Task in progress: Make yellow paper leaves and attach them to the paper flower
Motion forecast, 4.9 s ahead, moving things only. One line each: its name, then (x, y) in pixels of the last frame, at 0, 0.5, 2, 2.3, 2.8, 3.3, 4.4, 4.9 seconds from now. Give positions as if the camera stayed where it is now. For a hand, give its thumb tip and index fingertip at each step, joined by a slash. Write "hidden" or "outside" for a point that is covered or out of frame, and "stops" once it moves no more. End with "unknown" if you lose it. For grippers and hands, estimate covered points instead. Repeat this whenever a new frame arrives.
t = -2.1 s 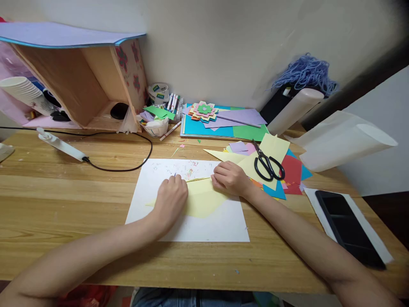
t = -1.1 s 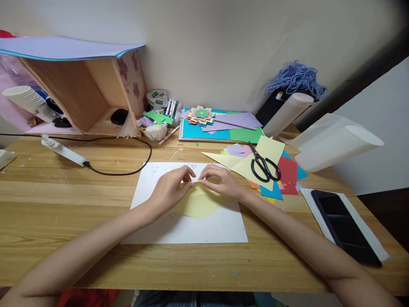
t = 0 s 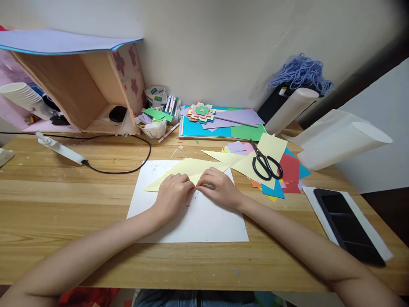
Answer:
folded yellow paper leaf: (194, 171) (193, 171) (194, 173) (193, 173) (194, 174) (196, 171) (196, 173) (200, 203)
left hand: (194, 187)/(192, 191) (193, 187)/(188, 190) (181, 190)/(175, 194) (177, 191)/(171, 192) (173, 192)/(170, 191) (195, 188)/(192, 188) (189, 182)/(189, 185) (201, 188)/(200, 192)
right hand: (198, 188)/(199, 190) (199, 185)/(201, 187) (211, 181)/(215, 183) (215, 180)/(219, 181) (218, 180)/(222, 179) (210, 180)/(210, 179) (204, 182)/(201, 184) (211, 186)/(209, 189)

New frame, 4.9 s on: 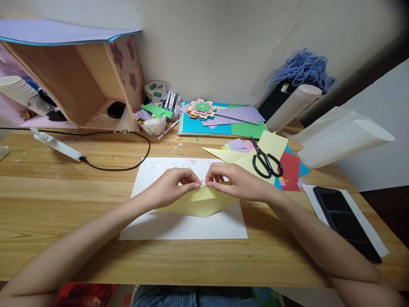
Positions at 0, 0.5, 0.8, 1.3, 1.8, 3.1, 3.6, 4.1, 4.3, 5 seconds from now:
folded yellow paper leaf: (199, 200) (199, 194) (200, 194) (200, 194) (199, 193) (200, 191) (193, 193) (192, 199) (198, 189) (196, 170)
left hand: (201, 186)/(200, 190) (187, 179)/(192, 180) (188, 182)/(191, 184) (189, 190)/(194, 178) (184, 190)/(191, 177) (178, 189)/(180, 180) (189, 167)/(188, 176) (195, 181)/(194, 186) (196, 180)/(196, 182) (192, 183)/(192, 186)
right hand: (211, 184)/(209, 187) (203, 177)/(201, 179) (204, 177)/(204, 182) (206, 181)/(204, 182) (209, 185)/(202, 180) (223, 179)/(218, 173) (205, 179)/(204, 180) (205, 183)/(202, 180) (208, 183)/(203, 179) (203, 184)/(202, 186)

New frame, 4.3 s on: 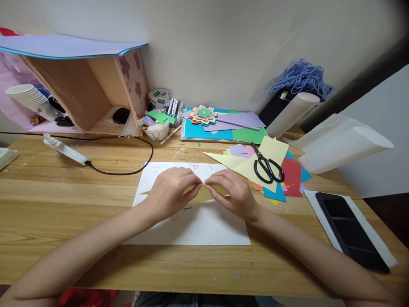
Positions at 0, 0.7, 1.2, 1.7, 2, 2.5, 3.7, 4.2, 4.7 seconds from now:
folded yellow paper leaf: (201, 194) (198, 174) (198, 175) (200, 175) (199, 176) (198, 177) (196, 178) (200, 177) (200, 175)
left hand: (199, 184)/(199, 186) (195, 187)/(194, 190) (196, 185)/(190, 189) (190, 186)/(185, 191) (187, 188)/(180, 192) (181, 191)/(173, 192) (170, 192)/(161, 187) (186, 181)/(187, 180) (193, 190)/(196, 189)
right hand: (211, 187)/(205, 184) (205, 188)/(204, 191) (205, 186)/(208, 187) (215, 185)/(216, 186) (218, 184)/(220, 185) (219, 185)/(223, 184) (226, 184)/(231, 181) (226, 184)/(230, 181) (224, 180)/(226, 180)

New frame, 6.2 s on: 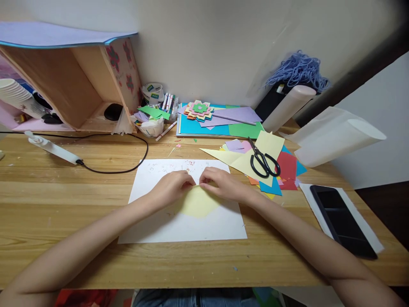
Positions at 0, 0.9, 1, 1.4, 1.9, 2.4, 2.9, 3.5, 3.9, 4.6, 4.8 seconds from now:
folded yellow paper leaf: (196, 200) (198, 193) (198, 193) (195, 191) (194, 192) (193, 192) (193, 192) (188, 193) (186, 192) (200, 190) (200, 191)
left hand: (189, 185)/(195, 188) (188, 187)/(190, 188) (189, 188)/(191, 189) (183, 189)/(186, 177) (182, 195)/(184, 178) (182, 195)/(184, 178) (175, 187)/(178, 179) (165, 183)/(170, 180) (157, 187)/(164, 178) (206, 204)/(198, 178) (207, 204)/(199, 178)
right hand: (204, 185)/(202, 186) (204, 182)/(205, 186) (204, 183)/(205, 186) (204, 182)/(205, 186) (205, 182)/(204, 187) (206, 182)/(205, 187) (206, 182)/(205, 186) (205, 183)/(204, 186) (207, 182)/(205, 187) (213, 182)/(208, 182) (220, 183)/(215, 181)

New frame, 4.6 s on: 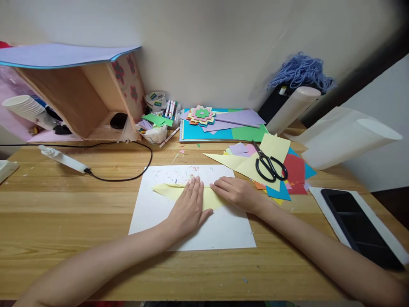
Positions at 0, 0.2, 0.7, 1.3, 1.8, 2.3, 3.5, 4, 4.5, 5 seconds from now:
folded yellow paper leaf: (205, 196) (206, 197) (206, 196) (207, 196) (205, 196) (208, 195) (196, 175) (197, 178) (202, 182) (239, 200)
black smartphone: (357, 226) (357, 226) (357, 226) (357, 226) (357, 226) (357, 226) (357, 226) (357, 226) (357, 226) (360, 212)
left hand: (212, 210)/(203, 184) (213, 210)/(204, 184) (211, 209)/(205, 184) (207, 206)/(206, 184) (206, 208)/(205, 183) (205, 205)/(204, 183) (193, 191)/(201, 188) (197, 190)/(194, 192) (200, 192)/(196, 195) (235, 209)/(230, 210)
right hand: (219, 188)/(213, 188) (226, 189)/(220, 187) (240, 193)/(229, 186) (235, 195)/(224, 184) (236, 194)/(226, 191) (241, 191)/(234, 189) (210, 187)/(203, 188) (206, 189)/(207, 191) (280, 183)/(290, 172) (339, 213)/(375, 212)

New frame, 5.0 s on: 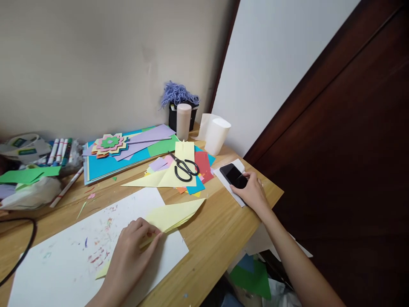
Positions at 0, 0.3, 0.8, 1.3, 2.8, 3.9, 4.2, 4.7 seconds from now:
folded yellow paper leaf: (163, 222) (166, 220) (167, 221) (162, 223) (119, 233) (122, 231) stops
black smartphone: (236, 179) (238, 178) (238, 179) (242, 184) (225, 197) stops
left hand: (159, 234)/(158, 238) (167, 233)/(165, 237) (168, 234)/(166, 237) (163, 236)/(160, 237) (118, 248)/(111, 257) (119, 246)/(107, 260) stops
right hand: (231, 184)/(243, 174) (232, 184)/(245, 174) (232, 187)/(245, 173) (239, 172)/(240, 178) (135, 233)/(139, 234) (163, 211)/(170, 206) (164, 205)/(169, 203) (162, 215)/(166, 212)

